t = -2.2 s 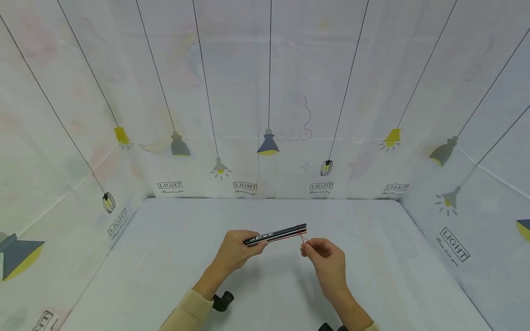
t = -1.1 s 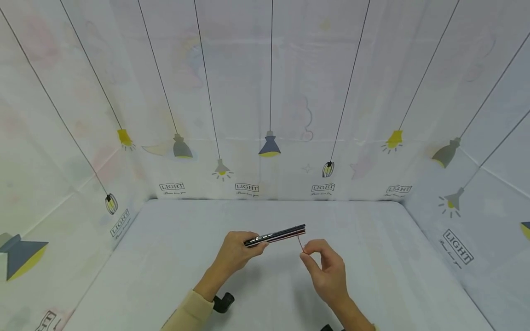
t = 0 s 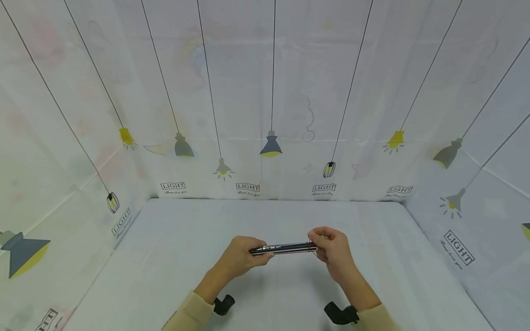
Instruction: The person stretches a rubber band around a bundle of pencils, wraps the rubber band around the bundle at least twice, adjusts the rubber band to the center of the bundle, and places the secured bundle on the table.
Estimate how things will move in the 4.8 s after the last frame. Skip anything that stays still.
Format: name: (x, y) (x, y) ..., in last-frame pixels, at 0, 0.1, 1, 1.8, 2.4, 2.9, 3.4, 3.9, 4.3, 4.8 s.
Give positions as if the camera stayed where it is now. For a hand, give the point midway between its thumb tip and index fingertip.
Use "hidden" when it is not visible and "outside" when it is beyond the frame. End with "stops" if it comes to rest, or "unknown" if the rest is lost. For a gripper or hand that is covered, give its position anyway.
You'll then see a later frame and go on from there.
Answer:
bundle of black pencils: (283, 249) (283, 250) (280, 236) (282, 243) (285, 248) (286, 252) (287, 254) (285, 252) stops
red rubber band: (311, 246) (310, 248) (303, 238) (309, 238) (312, 247) (313, 252) (312, 254) (309, 252) stops
right hand: (314, 233) (316, 234) (307, 250) (313, 234) (320, 238) (313, 247) (316, 248) (320, 247) (313, 252) (310, 253)

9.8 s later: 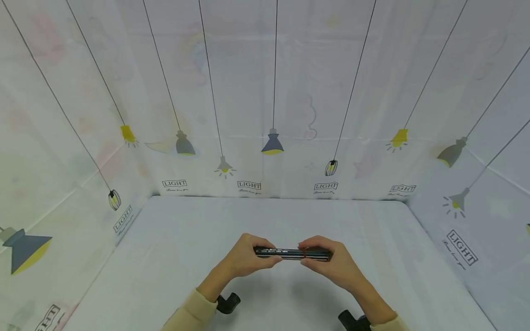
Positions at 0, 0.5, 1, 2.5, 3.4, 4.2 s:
red rubber band: (303, 254) (302, 252) (298, 254) (297, 256) stops
right hand: (307, 252) (309, 251) (302, 254) (301, 256) stops

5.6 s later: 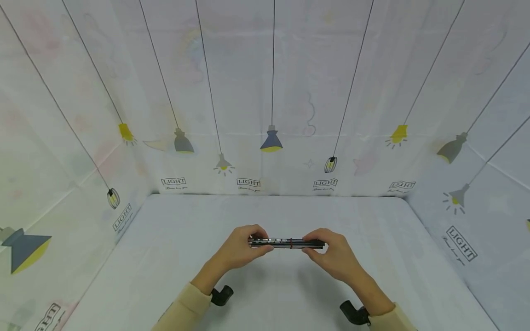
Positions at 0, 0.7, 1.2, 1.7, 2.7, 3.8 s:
right hand: (309, 245) (309, 243) (310, 238) (308, 234) (305, 235) (307, 241)

